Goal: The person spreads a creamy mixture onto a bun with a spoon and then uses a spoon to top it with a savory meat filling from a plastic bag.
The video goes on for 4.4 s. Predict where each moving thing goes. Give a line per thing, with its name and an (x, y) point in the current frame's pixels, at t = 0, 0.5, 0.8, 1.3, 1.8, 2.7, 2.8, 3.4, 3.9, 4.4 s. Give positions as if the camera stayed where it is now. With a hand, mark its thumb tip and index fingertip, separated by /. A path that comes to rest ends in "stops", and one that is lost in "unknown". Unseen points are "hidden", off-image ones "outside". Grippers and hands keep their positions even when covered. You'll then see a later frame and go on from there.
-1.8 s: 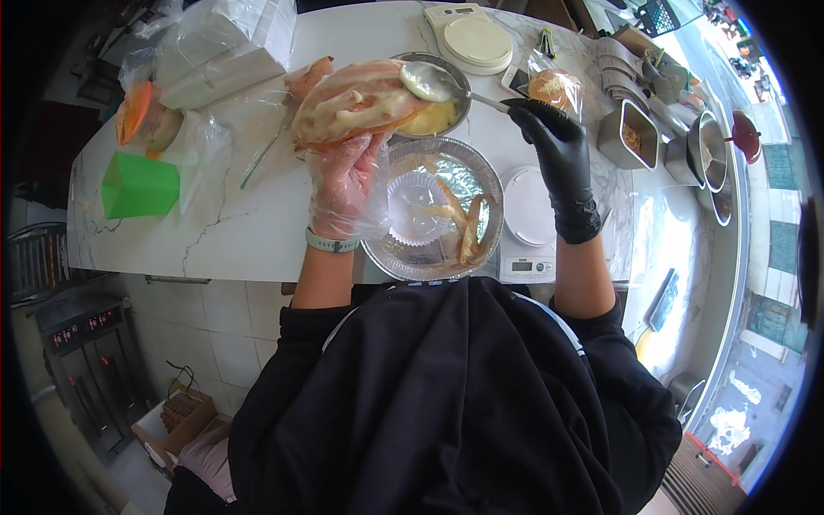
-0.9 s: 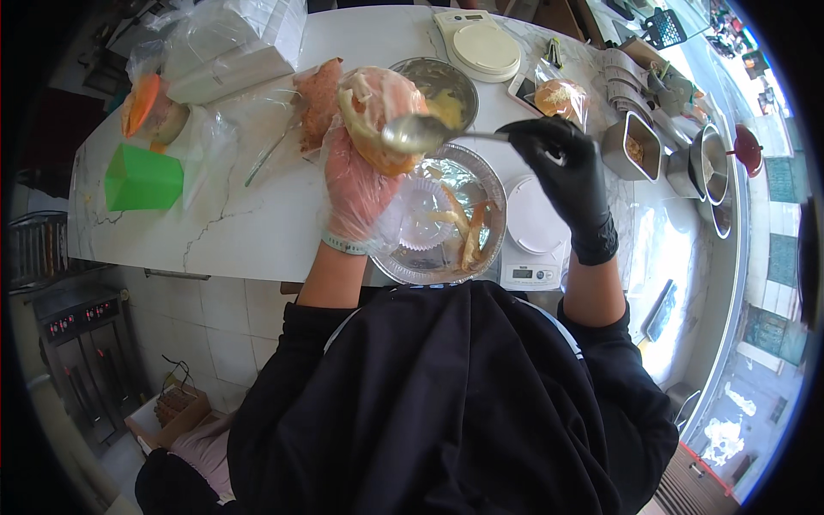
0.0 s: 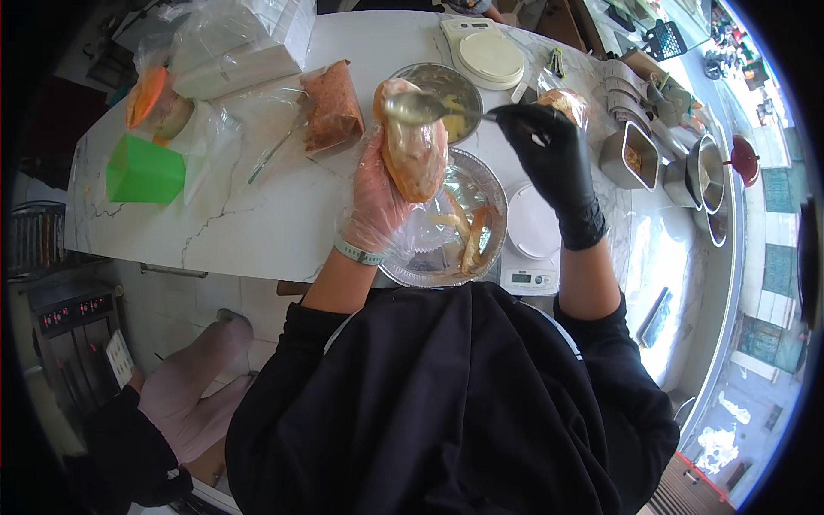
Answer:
oval bread bun: (412, 142) (402, 134) (413, 138) (417, 141) (413, 143) (404, 128) (397, 128) (420, 140) (407, 151) (335, 170)
metal spoon coated in cream: (453, 112) (460, 146) (451, 142) (457, 69) (446, 101) (441, 140) (443, 148) (474, 92) (482, 121) (390, 124)
left hand: (372, 124)/(409, 108) (367, 122)/(404, 106) (375, 126)/(411, 112) (381, 131)/(412, 111) (370, 131)/(406, 111) (369, 111)/(405, 97) (362, 109)/(398, 93) (380, 118)/(418, 102) (367, 135)/(400, 116) (295, 148)/(333, 129)
right hand: (505, 126)/(499, 113) (515, 145)/(508, 135) (505, 140)/(500, 129) (509, 73)/(506, 66) (505, 96)/(499, 92) (492, 127)/(486, 119) (493, 135)/(487, 127) (516, 104)/(510, 99) (525, 133)/(515, 128) (443, 138)/(440, 130)

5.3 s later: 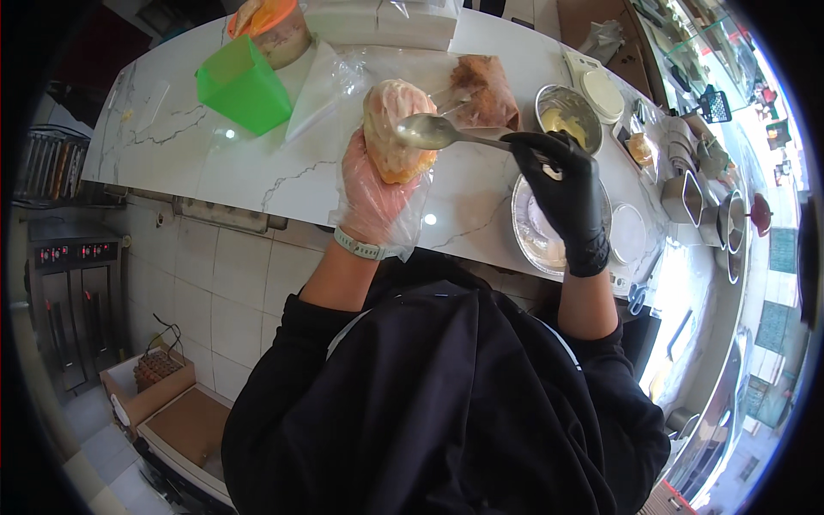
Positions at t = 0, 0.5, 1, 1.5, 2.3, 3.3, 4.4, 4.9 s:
oval bread bun: (399, 131) (457, 112) (464, 104) (465, 103) (480, 113) (501, 134) (495, 130) (490, 124)
metal spoon coated in cream: (463, 138) (511, 135) (518, 133) (518, 140) (531, 135) (551, 105) (517, 110) (514, 128)
left hand: (369, 116)/(398, 96) (423, 99)/(455, 82) (434, 92)/(465, 78) (438, 92)/(467, 79) (448, 97)/(480, 89) (474, 108)/(503, 106) (471, 104)/(499, 103) (463, 101)/(493, 101)
right hand: (519, 152)/(514, 138) (563, 148)/(558, 136) (564, 143)/(560, 130) (564, 151)/(560, 138) (574, 146)/(571, 133) (586, 120)/(581, 118) (556, 109)/(557, 109) (551, 125)/(552, 120)

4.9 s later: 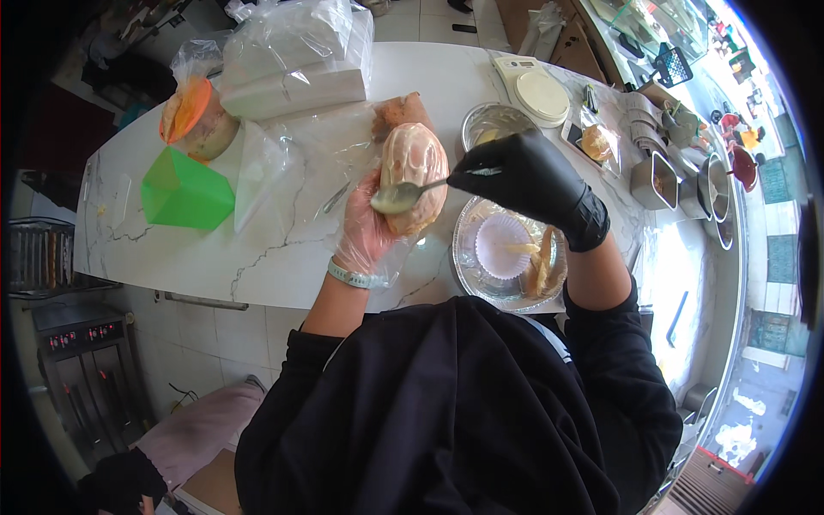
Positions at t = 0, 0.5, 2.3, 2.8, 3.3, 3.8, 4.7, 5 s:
oval bread bun: (413, 178) (415, 182) (409, 167) (422, 183) (408, 177) (405, 173) (399, 166) (373, 160)
metal spoon coated in cream: (426, 188) (430, 168) (452, 184) (470, 113) (475, 141) (467, 151) (462, 132) (444, 182)
right hand: (465, 174)/(469, 163) (469, 164)/(469, 154) (497, 180)/(495, 167) (506, 122)/(502, 116) (516, 142)/(511, 137) (507, 153)/(502, 144) (503, 139)/(496, 130) (485, 177)/(477, 165)

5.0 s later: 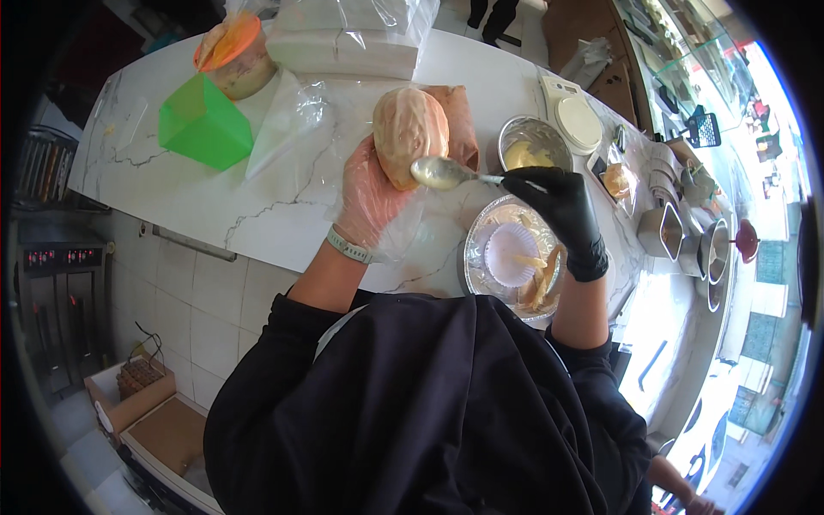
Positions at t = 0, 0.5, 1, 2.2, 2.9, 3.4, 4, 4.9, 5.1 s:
oval bread bun: (409, 138) (406, 142) (405, 152) (330, 171) (419, 190) (430, 204) (495, 257) (483, 262) (483, 262)
metal spoon coated in cream: (476, 176) (468, 173) (451, 187) (559, 170) (568, 175) stops
white fluted paper liner: (511, 255) (511, 255) (511, 255) (511, 255) (511, 255) (528, 249) (606, 272) (641, 273) (604, 271)
left hand: (377, 127)/(409, 111) (370, 132)/(402, 114) (371, 143)/(402, 127) (301, 175)/(324, 153) (391, 179)/(418, 168) (406, 186)/(439, 182) (484, 234)/(509, 236) (455, 225)/(459, 227) (443, 229)/(459, 221)
right hand: (518, 182)/(512, 169) (512, 171)/(506, 161) (498, 184)/(493, 171) (595, 166)/(603, 163) (569, 288)/(571, 287) (547, 266)/(556, 260) (608, 286)/(618, 282) (642, 281)/(645, 278) (615, 276)/(615, 273)

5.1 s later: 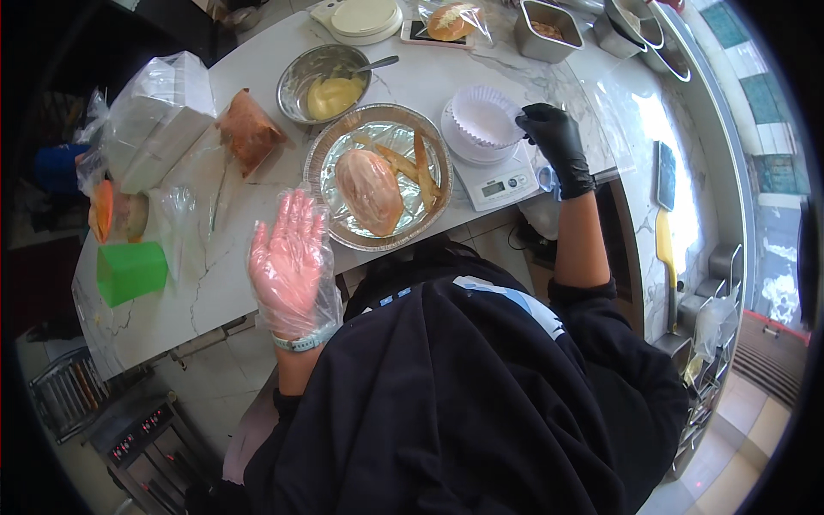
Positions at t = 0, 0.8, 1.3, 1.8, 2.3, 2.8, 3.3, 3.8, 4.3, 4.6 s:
clear plastic bag of meat floss: (247, 135) (247, 135) (247, 135) (247, 135) (265, 128) (219, 162) (206, 180) (210, 178) (222, 172) (197, 186)
left hand: (263, 218)/(295, 193) (312, 217)/(296, 199) (209, 245)/(239, 209) (194, 268)/(217, 234) (179, 277)/(189, 271) (159, 247)/(172, 231) (151, 247)/(161, 241) (160, 253)/(171, 249) (185, 237)/(194, 240) (116, 254)/(135, 268)
right hand: (522, 112)/(524, 109) (527, 204)/(519, 186) (486, 149)/(489, 145) (223, 229)/(219, 222) (202, 236)/(190, 217) (183, 244)/(166, 229) (175, 273)/(169, 234) (177, 268)/(180, 235) (197, 246)/(194, 233) (140, 149)/(128, 149)

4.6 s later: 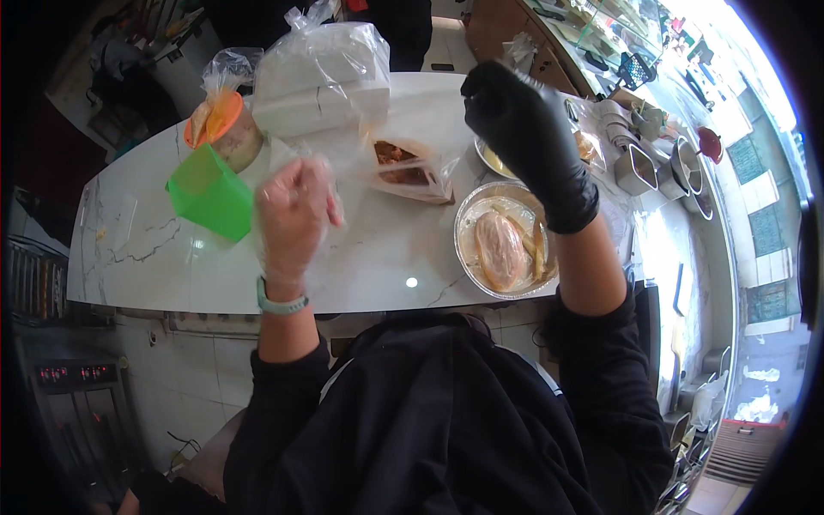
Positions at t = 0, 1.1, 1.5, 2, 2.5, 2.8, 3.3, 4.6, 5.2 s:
clear plastic bag of meat floss: (407, 165) (375, 261) (370, 254) (363, 248) (364, 253) (360, 251) (361, 247) (353, 244) (351, 244)
slim metal spoon: hidden (389, 258) (367, 245) (379, 215) (380, 270) (418, 266) (454, 266) (482, 255) (517, 256)
left hand: (322, 153)/(325, 186) (427, 231)/(417, 179) (347, 283)/(323, 230) (337, 273)/(310, 234) (340, 276)/(327, 236) (352, 276)/(332, 240) (342, 271)/(319, 237) (342, 271)/(312, 239) (337, 269)/(309, 238)
right hand: (481, 97)/(474, 86) (420, 260)/(421, 250) (406, 259)/(378, 243) (410, 235)/(396, 228) (397, 263)/(394, 276) (446, 264)/(439, 272) (494, 273)/(483, 269) (529, 261)/(515, 256) (563, 259)/(552, 261)

